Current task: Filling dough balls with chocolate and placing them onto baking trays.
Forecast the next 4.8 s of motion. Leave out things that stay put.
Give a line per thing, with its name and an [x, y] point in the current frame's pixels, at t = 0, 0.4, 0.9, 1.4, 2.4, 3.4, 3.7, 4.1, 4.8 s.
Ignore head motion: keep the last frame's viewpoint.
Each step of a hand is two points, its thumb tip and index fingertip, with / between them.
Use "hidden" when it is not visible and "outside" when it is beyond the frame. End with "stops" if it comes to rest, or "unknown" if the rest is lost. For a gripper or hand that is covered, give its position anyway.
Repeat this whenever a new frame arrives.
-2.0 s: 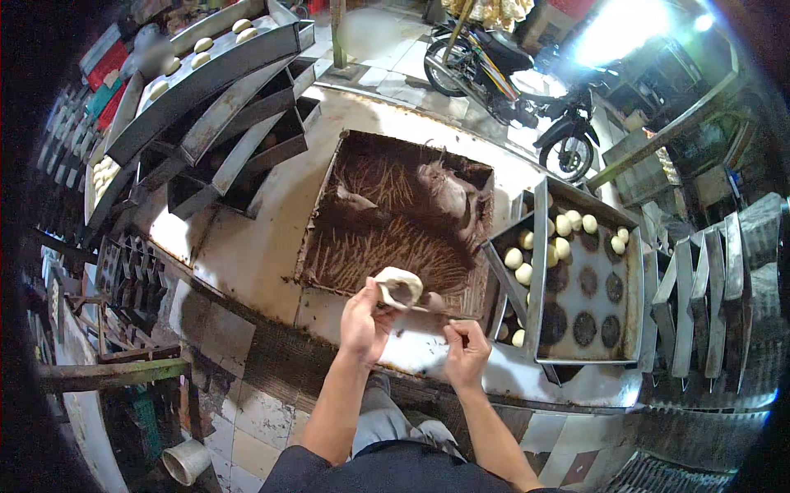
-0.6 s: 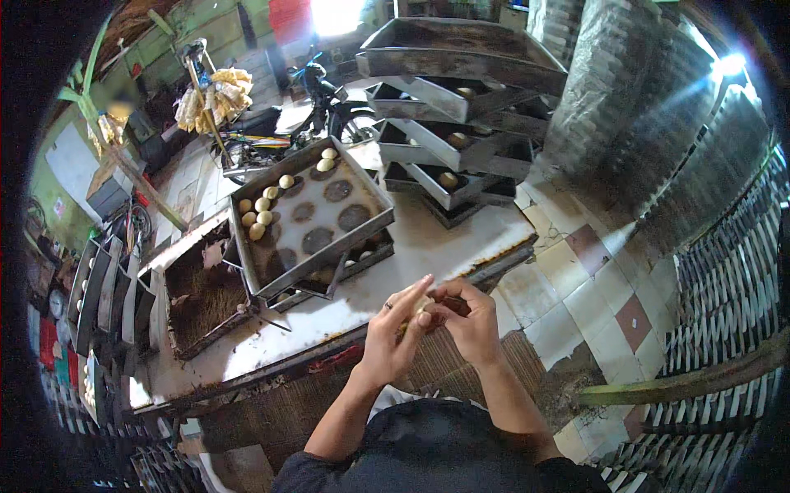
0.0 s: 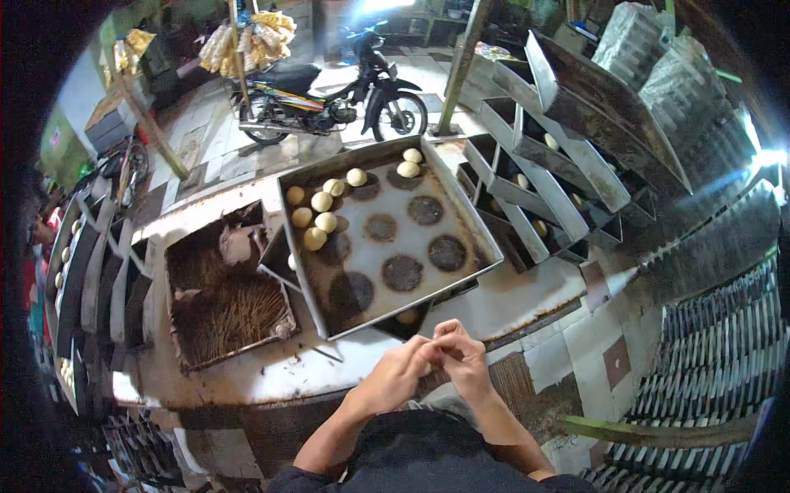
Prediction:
metal spoon: [311, 346] [311, 346] [311, 346] [311, 346] [311, 346] [296, 339] [244, 284] [261, 271] [277, 340]
pale dough ball: [432, 357] [562, 236] [651, 116] [634, 133] stops
pale dough ball: [409, 169] [409, 169] [380, 181] [380, 204] [322, 413] [252, 390] [220, 387] [210, 406] [238, 365]
left hand: [427, 345]/[429, 349] [543, 271]/[544, 241] [392, 184]/[365, 170] [384, 200]/[388, 193] [330, 422]/[318, 399] [236, 382]/[246, 381] [205, 379]/[217, 382] [191, 406]/[202, 401] [221, 377]/[227, 363]
right hand: [430, 355]/[431, 336] [530, 288]/[507, 273] [657, 127]/[654, 111] [706, 255]/[693, 245] [366, 436]/[365, 431] [302, 350]/[302, 337] [260, 294]/[254, 286] [265, 281]/[260, 276] [287, 350]/[290, 349]

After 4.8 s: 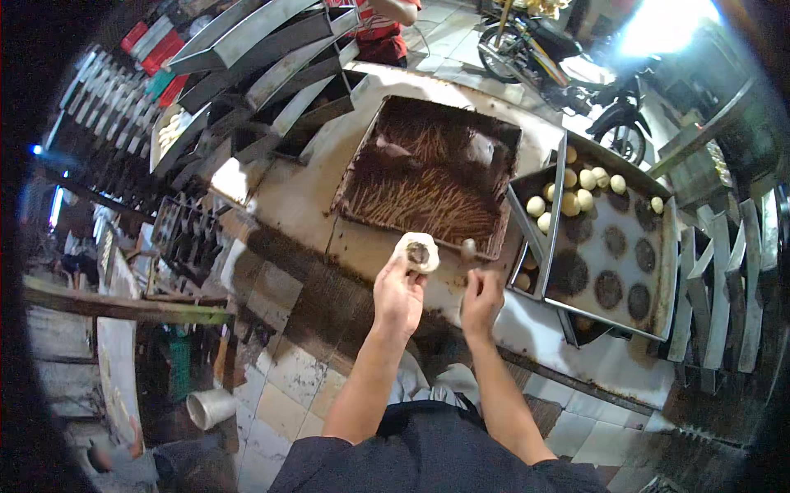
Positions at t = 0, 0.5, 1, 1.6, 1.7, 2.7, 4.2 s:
metal spoon: [472, 259] [485, 280] stops
pale dough ball: [417, 253] [389, 379] [350, 485] [563, 476] [597, 479] hidden hidden
pale dough ball: [617, 184] [617, 184] [617, 184] [617, 184] [617, 184] [617, 184] [435, 375]
left hand: [399, 253]/[413, 243] [378, 390]/[391, 364] outside/[345, 485] [567, 481]/[566, 472] [612, 479]/[609, 470] [672, 343]/[679, 333] [420, 364]/[433, 361]
right hand: [472, 274]/[476, 275] [407, 407]/[398, 380] outside/[359, 489] [565, 481]/[569, 474] [603, 475]/[608, 469] unknown

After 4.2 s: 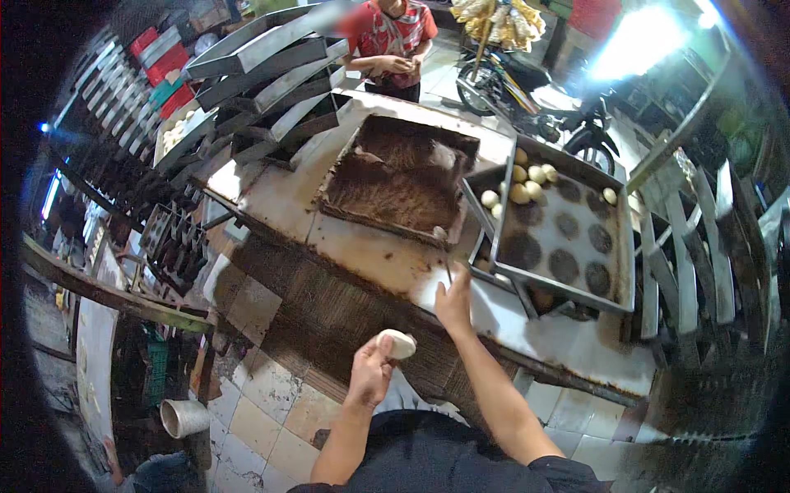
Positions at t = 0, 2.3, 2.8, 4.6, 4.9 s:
pale dough ball: [396, 344] [583, 427] [587, 364] [753, 261] [753, 261]
pale dough ball: [520, 195] [520, 195] [520, 195] [520, 195] [502, 194]
left hand: [382, 336]/[395, 336] [588, 440]/[601, 421] [603, 363]/[603, 355] [532, 239]/[521, 217] [512, 199]/[498, 184]
right hand: [440, 285]/[454, 268] [588, 430]/[593, 423] [598, 375]/[601, 368] [726, 402]/[718, 396] [662, 444]/[660, 440]

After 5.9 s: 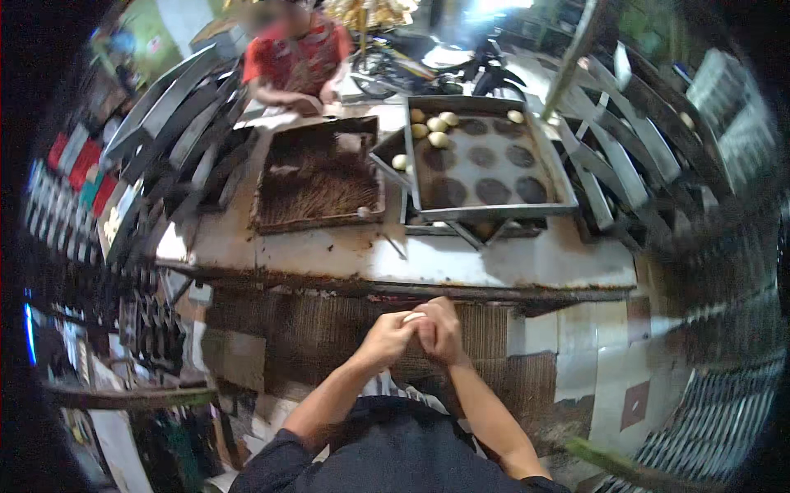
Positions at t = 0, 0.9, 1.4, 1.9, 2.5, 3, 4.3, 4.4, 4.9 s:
metal spoon: [385, 234] [346, 181] [326, 196] [383, 241] stops
pale dough ball: [413, 319] [261, 260] [327, 217] [330, 248] [298, 400] [363, 448] [687, 196] [697, 125] [645, 86]
left hand: [421, 319]/[429, 323] [259, 255]/[270, 258] [328, 212]/[336, 215] [326, 247]/[334, 235] [283, 389]/[296, 379] [351, 443]/[361, 428] [618, 176]/[618, 152] [553, 136]/[552, 130] [515, 128]/[510, 124]
right hand: [421, 319]/[419, 313] [346, 188]/[346, 185] [327, 207]/[331, 206] [381, 250]/[383, 236] [325, 402]/[309, 394] [371, 445]/[366, 440] [696, 205]/[680, 182] [704, 131]/[700, 114] [674, 80]/[675, 72]

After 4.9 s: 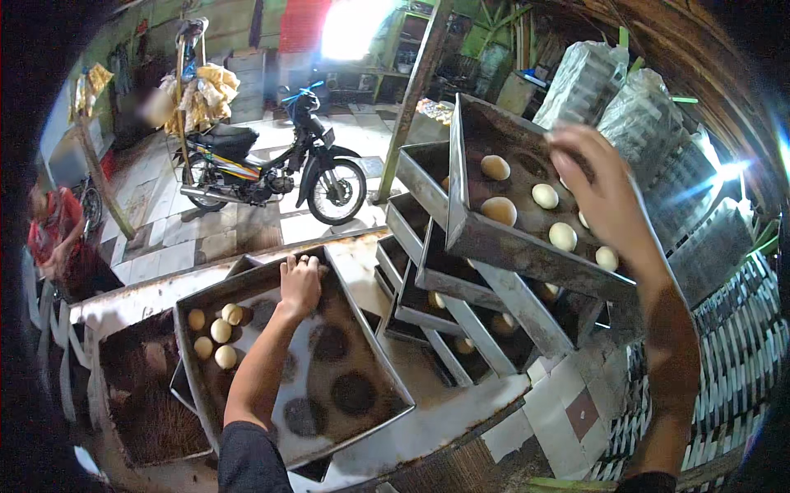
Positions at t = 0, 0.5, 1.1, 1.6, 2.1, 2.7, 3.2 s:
metal spoon: [232, 469] [232, 469] [232, 469] [217, 469] [187, 392] [170, 397] [186, 482]
pale dough ball: [305, 263] [336, 473] outside outside outside [165, 486] [165, 478]
left hand: [320, 270]/[314, 265] [339, 477]/[330, 454] outside outside outside [169, 488]/[171, 479] [153, 482]/[158, 470]
right hand: [560, 160]/[561, 138] outside [253, 492]/[251, 486] [222, 473]/[224, 469] [192, 394]/[187, 386] [179, 404]/[181, 404] [196, 484]/[198, 483]

